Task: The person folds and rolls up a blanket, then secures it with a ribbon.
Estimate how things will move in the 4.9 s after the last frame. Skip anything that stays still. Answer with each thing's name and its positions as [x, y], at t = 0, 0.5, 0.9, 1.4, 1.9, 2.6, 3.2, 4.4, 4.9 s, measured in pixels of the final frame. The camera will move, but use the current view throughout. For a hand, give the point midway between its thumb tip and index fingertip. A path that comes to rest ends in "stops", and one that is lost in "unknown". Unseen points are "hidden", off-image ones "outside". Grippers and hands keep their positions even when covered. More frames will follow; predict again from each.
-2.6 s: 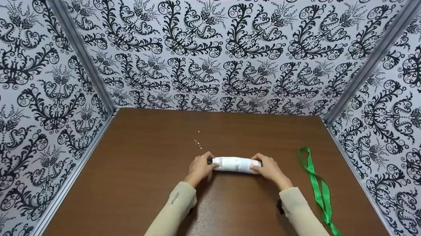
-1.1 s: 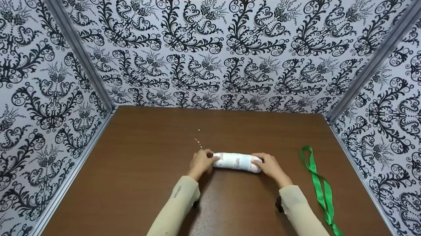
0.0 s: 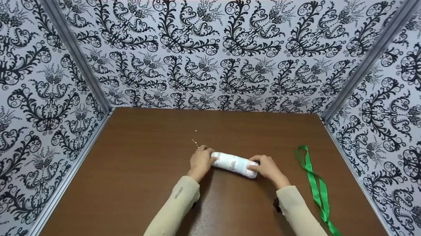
white patterned blanket: [234, 165] [235, 167] [236, 169] [238, 172] stops
green ribbon: [313, 182] [313, 182] [313, 182] [313, 182] [313, 182] [313, 182] [313, 182] [299, 178] [294, 179]
left hand: [217, 157] [233, 171] [237, 170] [245, 171] [246, 173] [247, 174] [248, 175] [246, 176] [243, 170]
right hand: [249, 167] [249, 171] [249, 180] [248, 187] [246, 189] [247, 190] [265, 173] [292, 166] [279, 162]

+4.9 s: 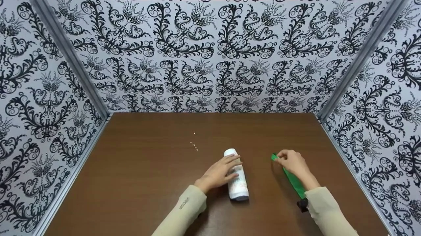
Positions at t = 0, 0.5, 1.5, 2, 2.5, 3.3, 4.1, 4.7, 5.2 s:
green ribbon: [291, 177] [277, 180] [255, 167] [248, 165] [241, 165] [238, 167] [237, 162] [233, 146] [222, 153]
left hand: [242, 170] [256, 165] [246, 166] [223, 166] [192, 169] [155, 170] [138, 160] [138, 144] [149, 158]
right hand: [277, 161] [263, 167] [268, 170] [280, 166] [295, 166] [328, 166] [332, 162] [318, 143] [298, 155]

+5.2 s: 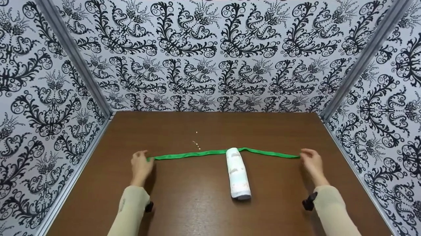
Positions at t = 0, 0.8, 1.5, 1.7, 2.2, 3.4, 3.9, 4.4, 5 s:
white patterned blanket: [238, 174] [238, 174] [238, 174] [238, 174] [237, 173] [232, 158] [234, 148] [230, 152] [230, 153]
left hand: [151, 157] [167, 161] [208, 173] [221, 176] [235, 176] [229, 158] [231, 150] [229, 152] [231, 153]
right hand: [300, 154] [283, 160] [257, 170] [251, 173] [244, 177] [238, 159] [239, 150] [236, 152] [235, 154]

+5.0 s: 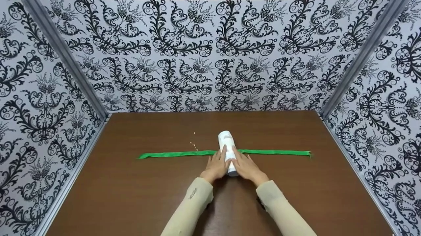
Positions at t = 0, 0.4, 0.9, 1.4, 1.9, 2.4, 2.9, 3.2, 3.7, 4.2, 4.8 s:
white patterned blanket: [228, 153] [229, 157] [230, 167] [231, 176] [231, 181] stops
green ribbon: [214, 152] [214, 152] [215, 165] [216, 174] [207, 176] [219, 178] stops
left hand: [229, 154] [229, 158] [230, 169] [232, 179] [229, 181] [208, 175] [210, 180] [203, 179] [187, 173] [168, 175] [143, 179]
right hand: [234, 155] [233, 159] [235, 170] [237, 180] [238, 180] [257, 173] [252, 182] [261, 181] [272, 177] [299, 179] [328, 179]

